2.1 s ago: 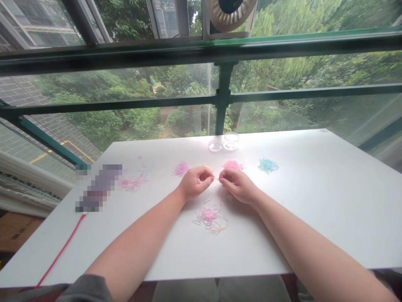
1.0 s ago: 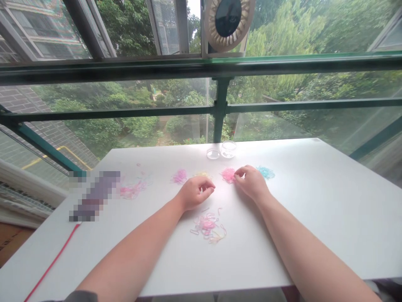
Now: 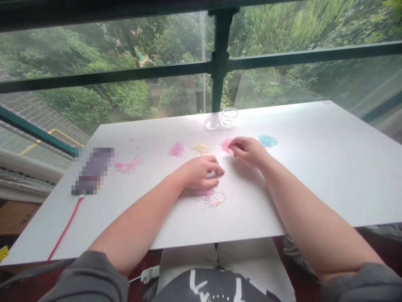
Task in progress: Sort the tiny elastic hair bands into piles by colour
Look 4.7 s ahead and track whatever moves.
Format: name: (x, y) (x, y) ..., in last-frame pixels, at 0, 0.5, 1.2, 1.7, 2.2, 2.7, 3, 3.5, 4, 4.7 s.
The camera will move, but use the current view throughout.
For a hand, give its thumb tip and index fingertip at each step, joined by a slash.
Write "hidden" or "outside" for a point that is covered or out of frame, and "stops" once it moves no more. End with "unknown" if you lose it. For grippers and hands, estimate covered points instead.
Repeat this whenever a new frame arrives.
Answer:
small tangle of pink hair bands: (221, 176) (218, 162) (216, 160) (217, 159) (215, 162) (215, 161) (214, 161) (215, 164) (215, 162) (218, 159)
left hand: (218, 181)/(224, 176) (217, 167)/(217, 166) (217, 163)/(214, 161) (215, 163)/(211, 159) (215, 165)/(203, 161) (214, 164)/(206, 160) (215, 165)/(201, 160) (215, 166)/(200, 159) (216, 166)/(209, 163) (214, 164)/(213, 163)
right hand: (233, 148)/(229, 150) (228, 157)/(223, 159) (217, 161)/(219, 163) (221, 159)/(220, 160) (217, 162)/(218, 164) (218, 163)/(219, 161) (215, 164)/(214, 163) (216, 166)/(217, 166) (216, 164)/(223, 162) (227, 157)/(235, 156)

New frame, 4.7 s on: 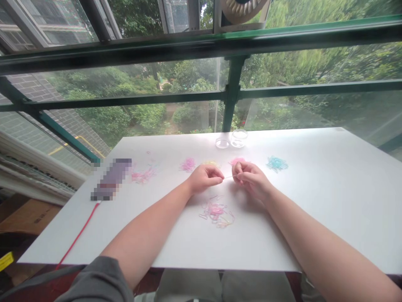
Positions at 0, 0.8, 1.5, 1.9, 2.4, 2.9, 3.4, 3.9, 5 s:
small tangle of pink hair bands: (229, 178) (227, 182) (225, 179) (224, 177) (225, 177) (226, 180) (227, 179) (241, 171) (228, 176)
right hand: (237, 177)/(245, 176) (227, 182)/(234, 186) (231, 185)/(232, 186) (225, 180)/(227, 179) (224, 179)/(226, 179) (225, 182)/(230, 181) (226, 180)/(229, 181) (243, 168)/(248, 169) (232, 178)/(231, 180)

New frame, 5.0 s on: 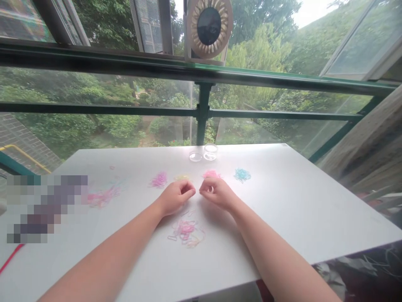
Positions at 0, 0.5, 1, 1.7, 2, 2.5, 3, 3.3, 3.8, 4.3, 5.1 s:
small tangle of pink hair bands: (200, 190) (219, 176) hidden hidden hidden hidden hidden hidden hidden hidden hidden
right hand: (204, 192)/(203, 194) (222, 177)/(219, 176) (231, 174)/(222, 173) (223, 180)/(211, 180) (224, 181)/(213, 183) (224, 176)/(216, 167) (223, 172)/(221, 163) (226, 169)/(225, 162) (235, 172)/(232, 171) (227, 180)/(226, 180) (226, 176)/(224, 173)

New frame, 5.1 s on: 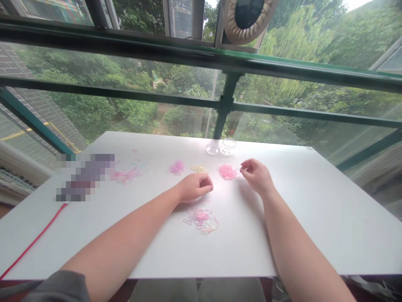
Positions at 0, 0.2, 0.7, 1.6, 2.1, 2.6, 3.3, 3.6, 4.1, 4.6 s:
left hand: (212, 190)/(210, 191) (212, 190)/(210, 191) (212, 190)/(210, 191) (212, 189)/(210, 191) (213, 189)/(210, 191) (211, 189)/(210, 190) (197, 207)/(198, 199) (197, 206)/(198, 201) (197, 201)/(201, 202) (159, 184)/(156, 168)
right hand: (242, 172)/(240, 169) (237, 171)/(234, 168) (240, 169)/(235, 167) (241, 169)/(235, 162) (253, 165)/(251, 160) unknown

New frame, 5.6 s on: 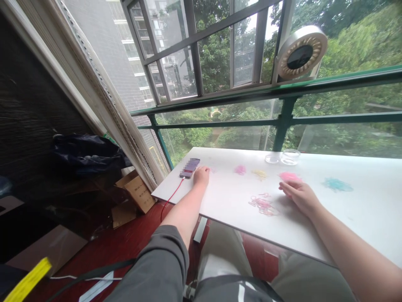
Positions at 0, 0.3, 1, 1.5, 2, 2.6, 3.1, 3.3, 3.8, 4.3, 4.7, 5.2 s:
bunch of mixed pastel hair bands: (208, 171) (209, 170) (216, 175) (230, 186) (258, 195) hidden hidden hidden hidden hidden hidden hidden
left hand: (208, 170)/(210, 170) (208, 169)/(210, 167) (217, 175)/(217, 172) (232, 184)/(233, 185) (258, 190)/(261, 189) (230, 186)/(225, 175) (245, 189)/(248, 179) (241, 184)/(247, 174) (235, 176)/(234, 173) (237, 191)/(233, 178) (257, 191)/(256, 181) (252, 202)/(249, 185)
right hand: (278, 183)/(281, 191) (277, 184)/(282, 192) (277, 184)/(279, 191) (276, 186)/(273, 189) (275, 194)/(265, 196) (269, 191)/(262, 184) (260, 189)/(255, 181) (264, 187)/(257, 181) (272, 191)/(264, 190) (262, 191)/(255, 187) (275, 180)/(268, 184) (271, 187)/(269, 188)

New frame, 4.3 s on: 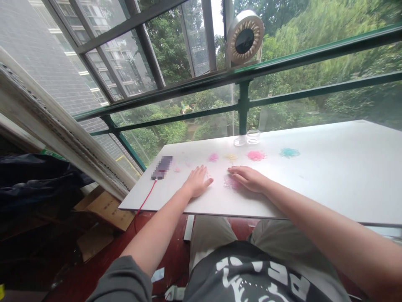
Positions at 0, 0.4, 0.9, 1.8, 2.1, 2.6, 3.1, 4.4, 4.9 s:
left hand: (213, 180)/(208, 169) (230, 175)/(228, 166) (227, 187)/(223, 172) (227, 176)/(227, 177) (228, 173)/(227, 173) (231, 176)/(230, 174) (232, 174)/(231, 173) (231, 165)/(231, 167) (228, 164)/(227, 167)
right hand: (234, 174)/(229, 172) (243, 161)/(239, 167) (241, 168)/(240, 170) (244, 166)/(243, 169) (243, 167)/(242, 170) (240, 172)/(238, 171) (235, 174)/(233, 173) (234, 164)/(235, 167) (237, 165)/(239, 168)

